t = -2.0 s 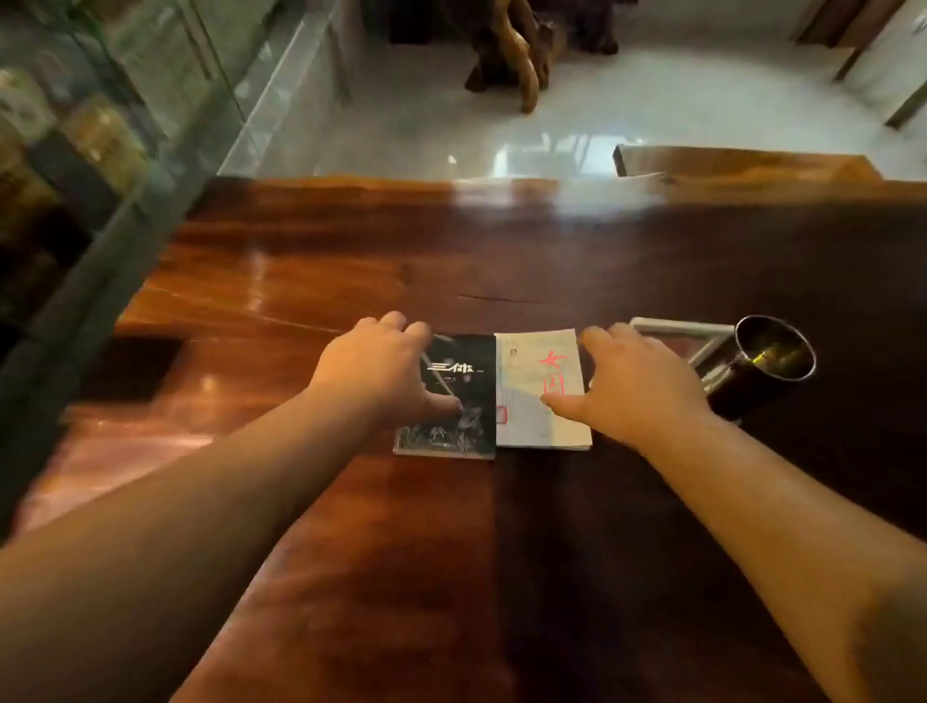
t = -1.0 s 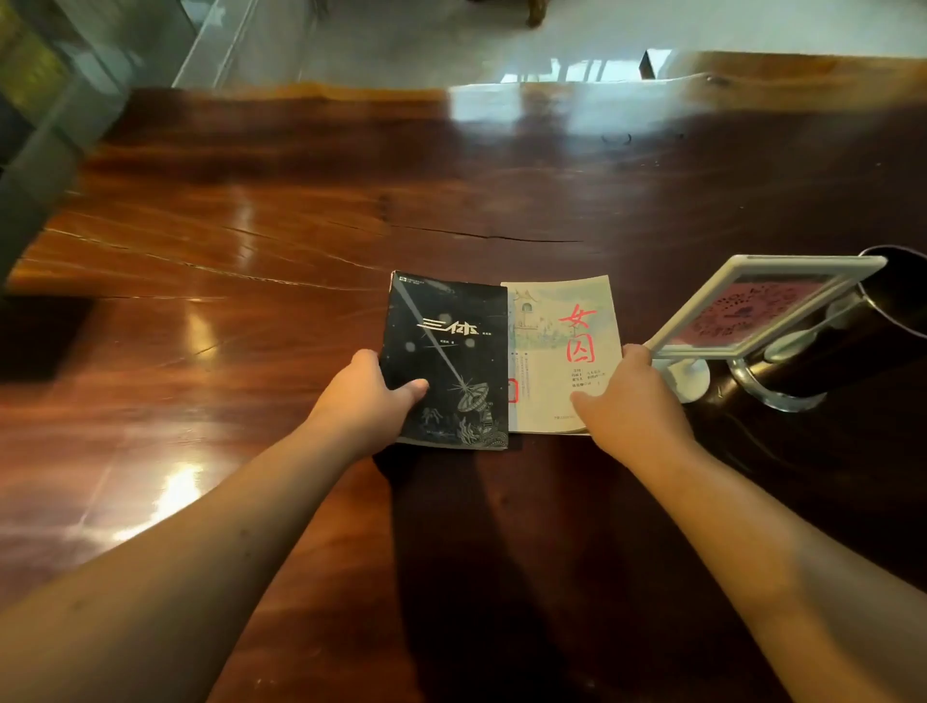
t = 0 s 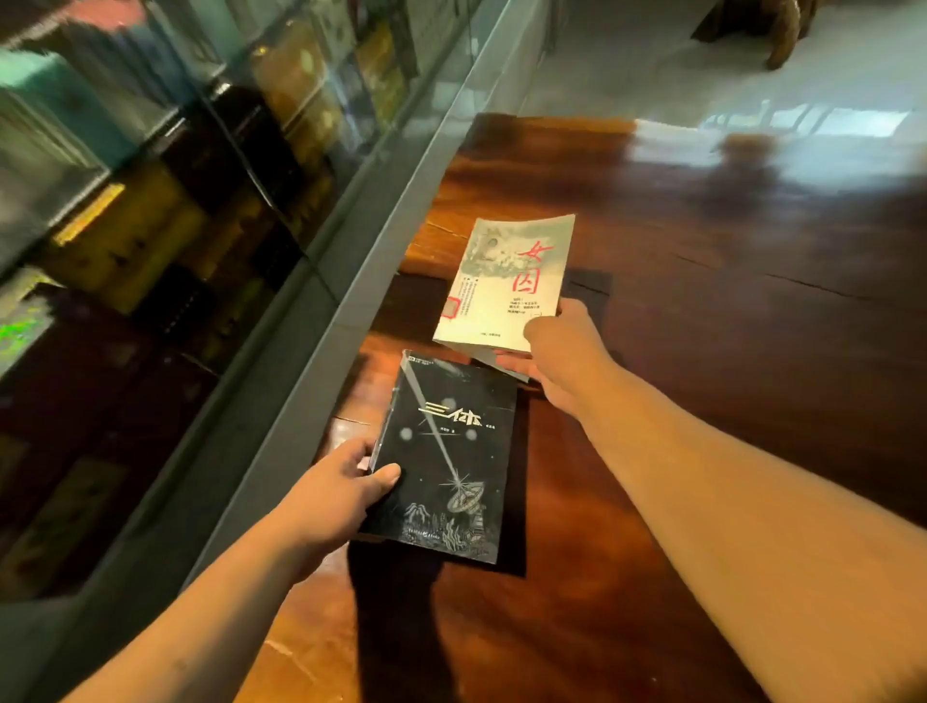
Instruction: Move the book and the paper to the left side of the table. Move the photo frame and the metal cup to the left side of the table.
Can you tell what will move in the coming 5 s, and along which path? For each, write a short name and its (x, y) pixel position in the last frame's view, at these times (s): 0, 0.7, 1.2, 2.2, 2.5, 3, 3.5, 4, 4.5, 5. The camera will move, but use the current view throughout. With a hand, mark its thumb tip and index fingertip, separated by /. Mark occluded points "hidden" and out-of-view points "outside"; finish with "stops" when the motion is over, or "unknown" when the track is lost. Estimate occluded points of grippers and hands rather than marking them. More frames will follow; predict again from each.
black book: (442, 454) (415, 443) stops
cream paper booklet with red characters: (504, 287) (427, 300) (444, 326) stops
white photo frame with pink card: outside outside outside outside outside (693, 250) (537, 270) stops
metal cup: outside outside outside outside outside (825, 307) (642, 287) stops
left hand: (397, 471)/(404, 455) (371, 443)/(343, 443) (783, 347)/(720, 241) outside outside (719, 198)/(755, 174) (528, 229)/(547, 208) (645, 228)/(622, 131) unknown
right hand: (521, 330)/(531, 301) (487, 341)/(497, 302) (791, 362)/(826, 240) outside outside outside/(914, 295) (684, 280)/(666, 272) (732, 290)/(776, 170) unknown

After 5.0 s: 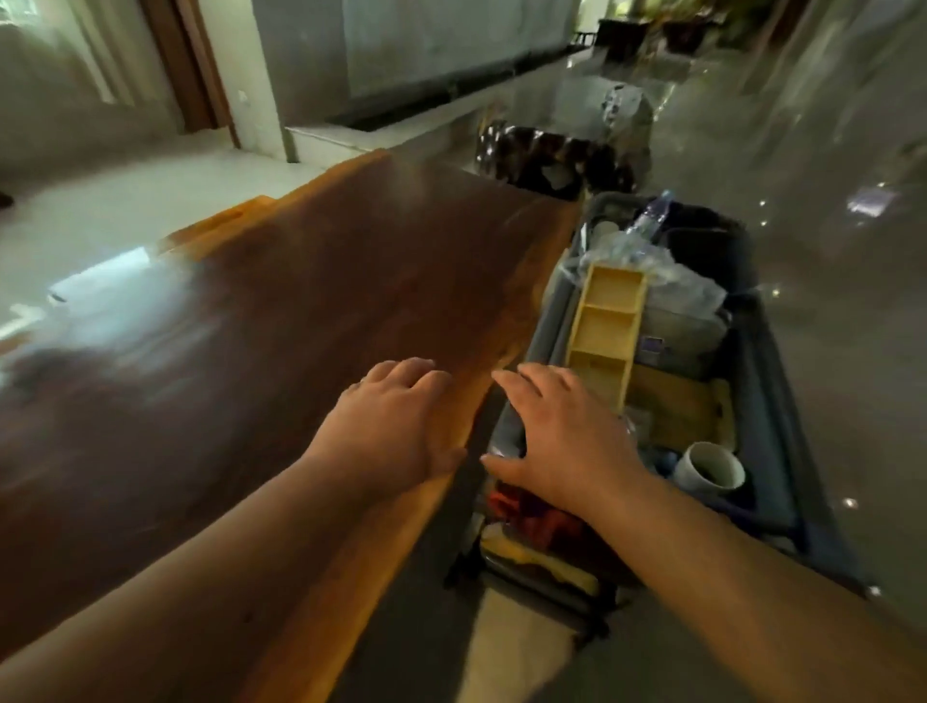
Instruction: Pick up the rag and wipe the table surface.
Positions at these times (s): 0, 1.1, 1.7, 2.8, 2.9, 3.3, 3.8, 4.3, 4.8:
purple rag: hidden (452, 469) (34, 645) outside outside outside outside outside outside
left hand: (473, 450)/(460, 371) (426, 423)/(439, 417) outside unknown
right hand: (476, 456)/(498, 366) (473, 441)/(485, 448) (64, 544)/(6, 566) outside outside outside outside outside outside

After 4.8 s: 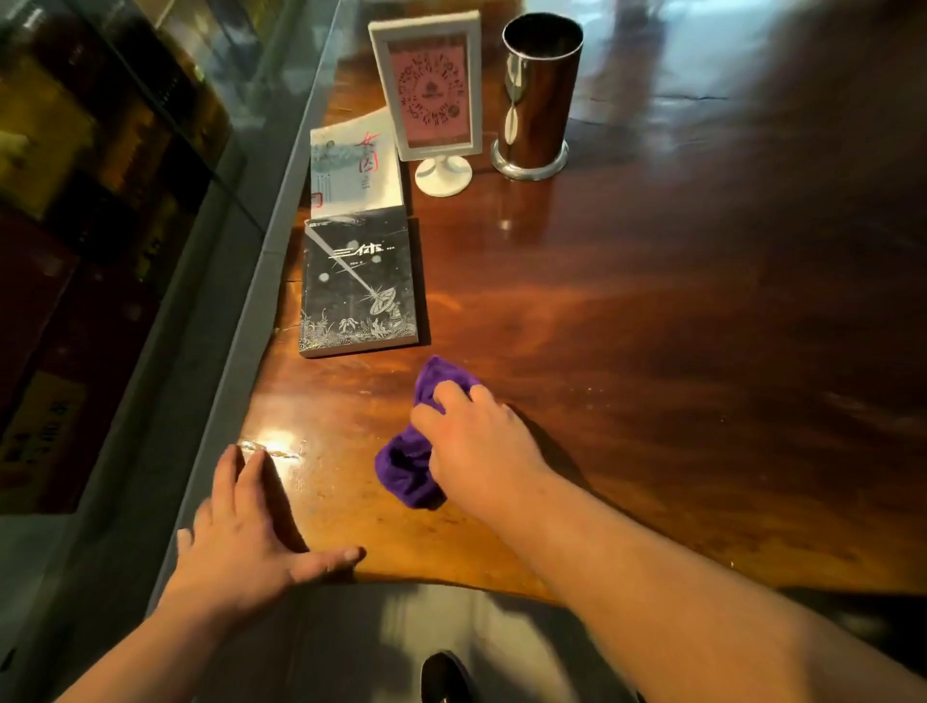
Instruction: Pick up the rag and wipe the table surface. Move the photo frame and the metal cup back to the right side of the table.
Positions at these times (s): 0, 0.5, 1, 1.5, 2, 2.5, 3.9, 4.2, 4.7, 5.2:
white photo frame with pink card: (430, 90) (430, 90) (430, 90) (430, 90) (430, 90) (430, 90) (430, 90) (441, 97) (624, 52) (831, 54)
metal cup: (537, 96) (537, 96) (537, 96) (537, 96) (537, 96) (537, 96) (537, 96) (533, 100) (736, 58) outside
purple rag: (423, 438) (689, 278) (830, 225) (790, 233) (809, 244) (786, 247) (592, 329) stops
left hand: (355, 549)/(256, 449) (604, 371)/(544, 317) (752, 261)/(694, 199) (754, 259)/(691, 200) (755, 257)/(693, 198) (752, 261)/(689, 202) (470, 93)/outside (432, 29)/(424, 22) outside outside
right hand: (437, 440)/(417, 416) (736, 250)/(723, 235) (877, 190)/(868, 177) (839, 207)/(830, 196) (857, 214)/(850, 203) (823, 216)/(827, 202) (558, 98)/outside (551, 87)/(547, 68) (779, 9)/(775, 21) outside

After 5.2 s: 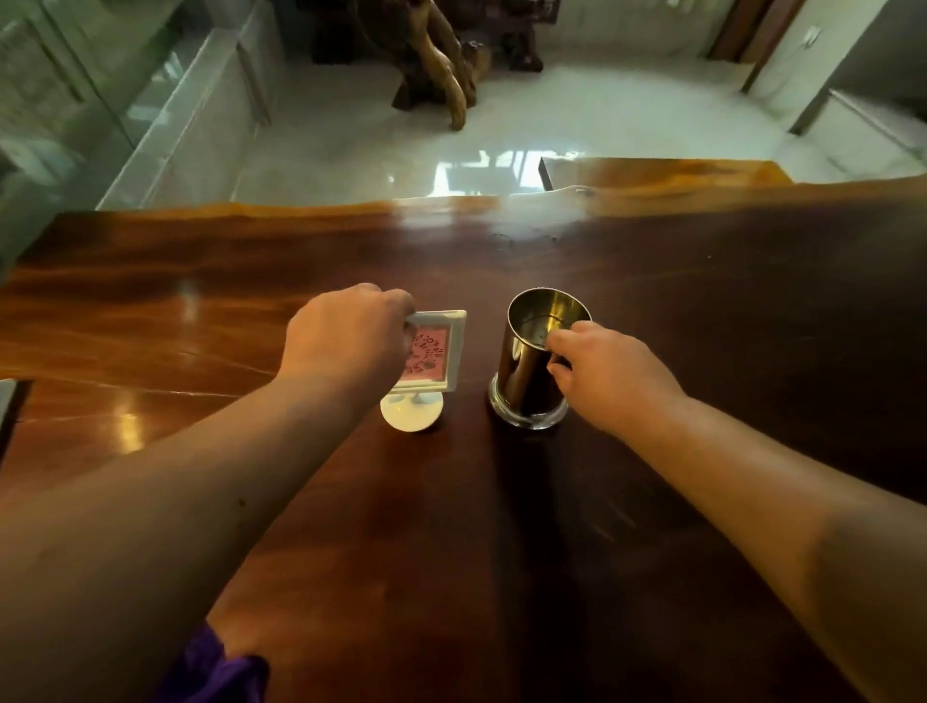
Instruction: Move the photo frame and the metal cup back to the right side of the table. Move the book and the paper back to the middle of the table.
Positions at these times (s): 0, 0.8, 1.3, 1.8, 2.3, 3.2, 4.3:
black book: outside outside outside outside outside (144, 428) (132, 468)
cream paper booklet with red characters: (6, 406) (6, 406) (6, 406) outside outside (292, 389) (315, 419)
metal cup: (537, 358) (517, 384) stops
left hand: (416, 315)/(408, 311) (333, 360)/(293, 291) outside outside outside (121, 392)/(91, 383) (108, 614)/(116, 555)
right hand: (549, 358)/(547, 357) (466, 338)/(486, 283) outside outside outside (338, 418)/(332, 390) (155, 601)/(170, 541)

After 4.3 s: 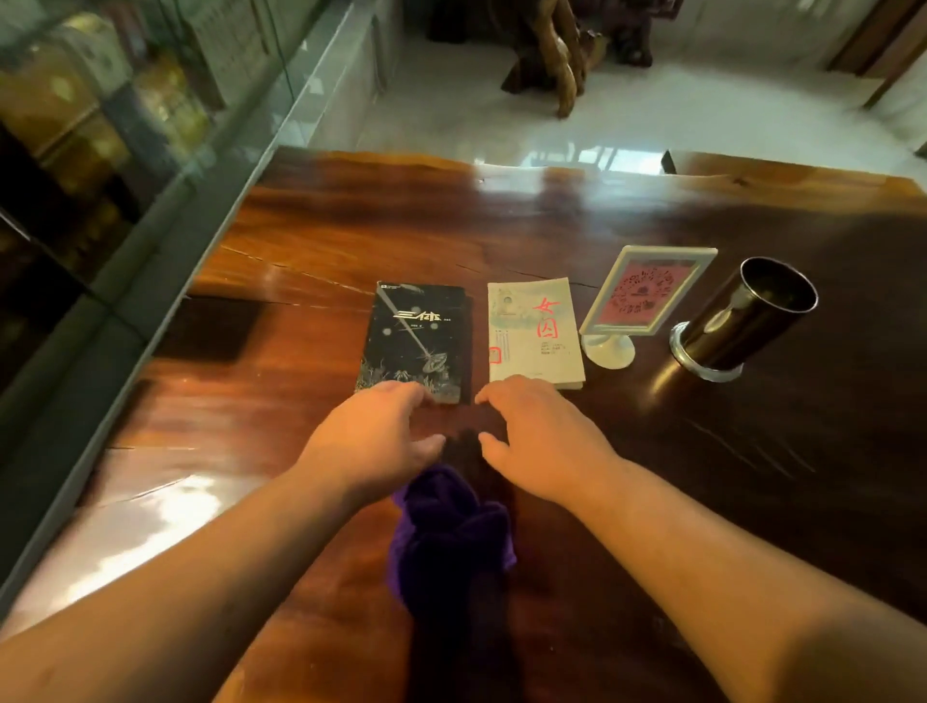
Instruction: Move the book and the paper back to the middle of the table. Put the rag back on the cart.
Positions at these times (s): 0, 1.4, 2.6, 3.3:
purple rag: (449, 539) (492, 510) hidden hidden
left hand: (447, 433)/(434, 397) (518, 472)/(525, 460) unknown
right hand: (478, 431)/(476, 394) (509, 525)/(500, 457) unknown

